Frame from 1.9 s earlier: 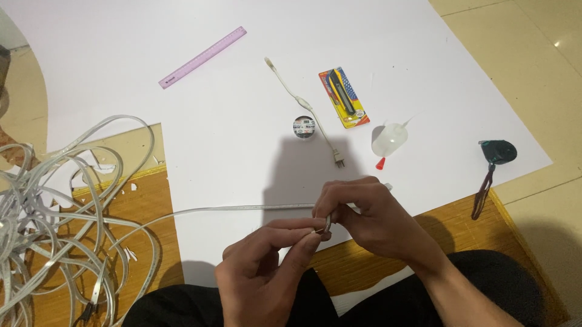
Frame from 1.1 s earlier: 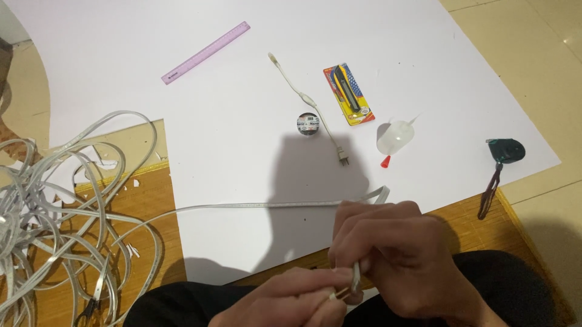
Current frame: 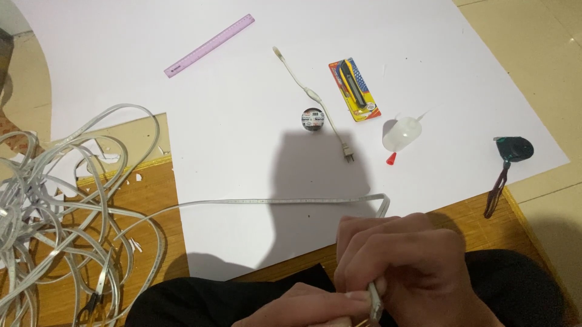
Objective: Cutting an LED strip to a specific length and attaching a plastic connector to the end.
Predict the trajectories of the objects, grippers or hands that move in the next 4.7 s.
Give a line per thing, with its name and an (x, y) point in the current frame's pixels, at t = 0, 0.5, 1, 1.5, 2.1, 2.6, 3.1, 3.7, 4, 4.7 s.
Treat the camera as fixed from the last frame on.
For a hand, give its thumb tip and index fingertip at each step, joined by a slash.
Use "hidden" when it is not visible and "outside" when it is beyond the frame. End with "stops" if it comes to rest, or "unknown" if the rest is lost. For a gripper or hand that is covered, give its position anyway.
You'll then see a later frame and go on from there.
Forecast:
small two-pin plastic connector: (358, 323) (362, 324) (352, 323) (342, 306) (329, 287) (319, 261) (316, 251) (324, 259) (331, 263) (334, 253)
left hand: outside/(361, 300) (353, 326)/(366, 317) (344, 326)/(357, 296) (355, 315)/(350, 295) (334, 298)/(330, 304) (311, 272)/(308, 271) (310, 256)/(310, 257) (314, 269)/(317, 270) (324, 271)/(321, 281) (328, 265)/(323, 273)
right hand: (335, 297)/(358, 306) (335, 288)/(358, 303) (346, 279)/(358, 298) (360, 273)/(357, 287) (364, 260)/(348, 273) (355, 264)/(343, 272) (346, 253)/(340, 264) (347, 251)/(341, 261) (352, 253)/(335, 259) (351, 243)/(333, 250)

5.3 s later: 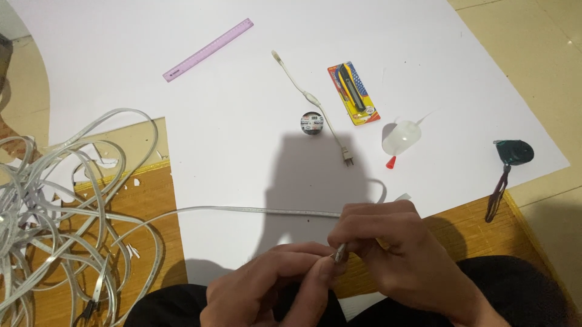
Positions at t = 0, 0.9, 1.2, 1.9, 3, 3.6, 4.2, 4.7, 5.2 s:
small two-pin plastic connector: (333, 258) (321, 247) (316, 241) (318, 254) (323, 250) (315, 254) (308, 266) stops
left hand: (326, 271)/(325, 273) (315, 257)/(316, 256) (312, 254)/(312, 240) (322, 272)/(318, 248) (327, 261)/(322, 256) (317, 279)/(311, 254) (306, 270)/(305, 273) (302, 275)/(306, 276) (307, 276)/(307, 277)
right hand: (357, 251)/(335, 257) (331, 251)/(338, 262) (332, 249)/(330, 257) (335, 258)/(329, 237) (327, 250)/(337, 242) (333, 249)/(328, 244) (310, 262)/(320, 254) (304, 269)/(317, 254) (306, 272)/(318, 258)

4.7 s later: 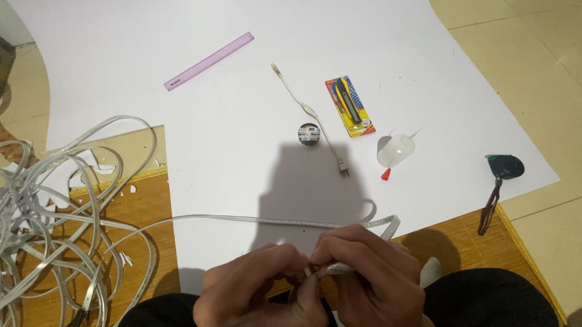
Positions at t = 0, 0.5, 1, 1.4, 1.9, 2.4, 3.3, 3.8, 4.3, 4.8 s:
small two-pin plastic connector: (307, 272) (308, 273) (309, 275) (301, 267) (301, 274) (313, 280) (317, 280) (318, 279) (317, 279) (317, 267)
left hand: (302, 280)/(306, 280) (307, 281)/(307, 281) (304, 283)/(308, 287) (299, 274)/(301, 270) (291, 278)/(297, 277) (307, 279)/(311, 275) (314, 279)/(318, 278) (313, 277)/(318, 274) (310, 274)/(321, 262) (312, 280)/(318, 258)
right hand: (304, 274)/(317, 260) (307, 276)/(317, 263) (316, 271)/(321, 266) (309, 264)/(319, 253) (335, 273)/(336, 275) (333, 266)/(329, 274) (334, 273)/(325, 275) (334, 273)/(325, 274) (333, 273)/(321, 276) (333, 265)/(322, 264)

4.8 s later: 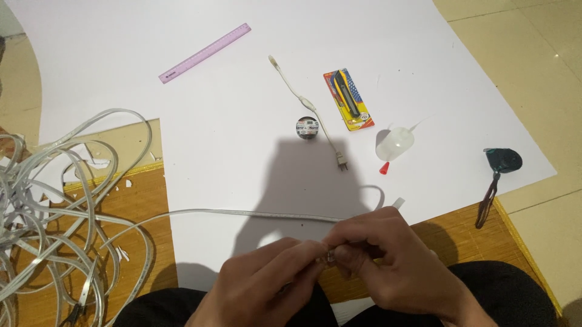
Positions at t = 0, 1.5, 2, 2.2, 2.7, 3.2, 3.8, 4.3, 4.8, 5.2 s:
small two-pin plastic connector: (320, 260) (318, 242) (306, 255) (306, 257) (310, 251) (313, 249) (315, 239) (320, 248) stops
left hand: (315, 272)/(321, 251) (314, 253)/(314, 240) (304, 261)/(302, 243) (305, 267)/(304, 249) (306, 267)/(307, 247) (310, 262)/(312, 243) (307, 249)/(316, 229) (311, 259)/(318, 244) (311, 261)/(320, 244) (316, 258)/(320, 242)
right hand: (335, 258)/(324, 257) (325, 242)/(325, 247) (320, 259)/(318, 250) (319, 262)/(319, 240) (323, 257)/(320, 238) (329, 251)/(323, 233) (320, 254)/(321, 238) (328, 258)/(324, 252) (329, 259)/(323, 254) (329, 255)/(328, 257)

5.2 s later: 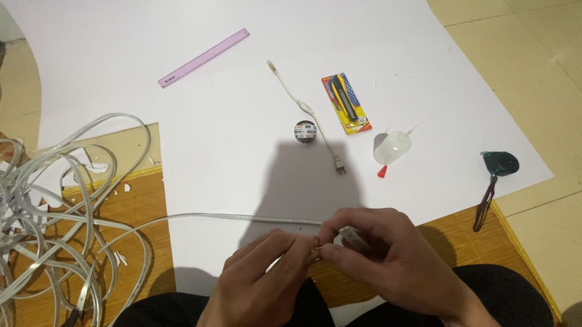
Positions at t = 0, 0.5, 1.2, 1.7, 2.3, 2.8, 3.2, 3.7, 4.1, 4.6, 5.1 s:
long white LED strip: (273, 220) (273, 218) (274, 217) (272, 217) (270, 216) (271, 216) (270, 217) (263, 216) (261, 215) (239, 219) (274, 220)
small two-pin plastic connector: (316, 249) (314, 237) (307, 241) (305, 242) (316, 246) (311, 234) (309, 239) (305, 244) hidden hidden hidden
left hand: (313, 258)/(318, 243) (314, 247)/(317, 231) (304, 251)/(308, 237) (311, 257)/(312, 236) (314, 259)/(321, 240) (310, 250)/(309, 223) (302, 242)/(317, 233) (300, 249)/(307, 249) (312, 250)/(315, 242) (279, 208)/(282, 207) (317, 257)/(318, 255)
right hand: (327, 256)/(326, 258) (321, 244)/(319, 245) (319, 247)/(316, 242) (315, 246)/(319, 231) (316, 243)/(324, 232) (316, 240)/(316, 227) (316, 240)/(313, 227) (310, 250)/(311, 234) (313, 248)/(317, 237) (308, 206)/(311, 207) (336, 252)/(343, 251)

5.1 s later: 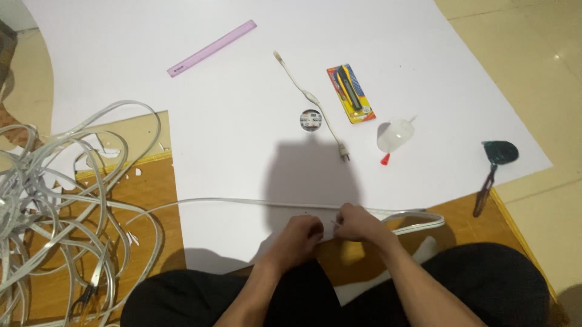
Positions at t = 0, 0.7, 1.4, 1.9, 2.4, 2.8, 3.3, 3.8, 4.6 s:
long white LED strip: (277, 204) (284, 199) (282, 202) (281, 201) (282, 204) (281, 203) (281, 204) (282, 204) (239, 192)
left hand: (319, 237)/(320, 235) (326, 248)/(328, 249) (322, 251)/(323, 250) (321, 249)/(323, 250) (317, 251)/(319, 250) (321, 253)/(323, 249) (322, 255)/(325, 251) (323, 252)/(335, 240) (320, 179)/(326, 176)
right hand: (337, 234)/(344, 234) (336, 243)/(339, 247) (338, 243)/(347, 251) (334, 246)/(341, 250) (339, 247)/(338, 249) (333, 243)/(340, 247) (336, 245)/(337, 246) (339, 243)/(336, 246) (351, 164)/(338, 172)

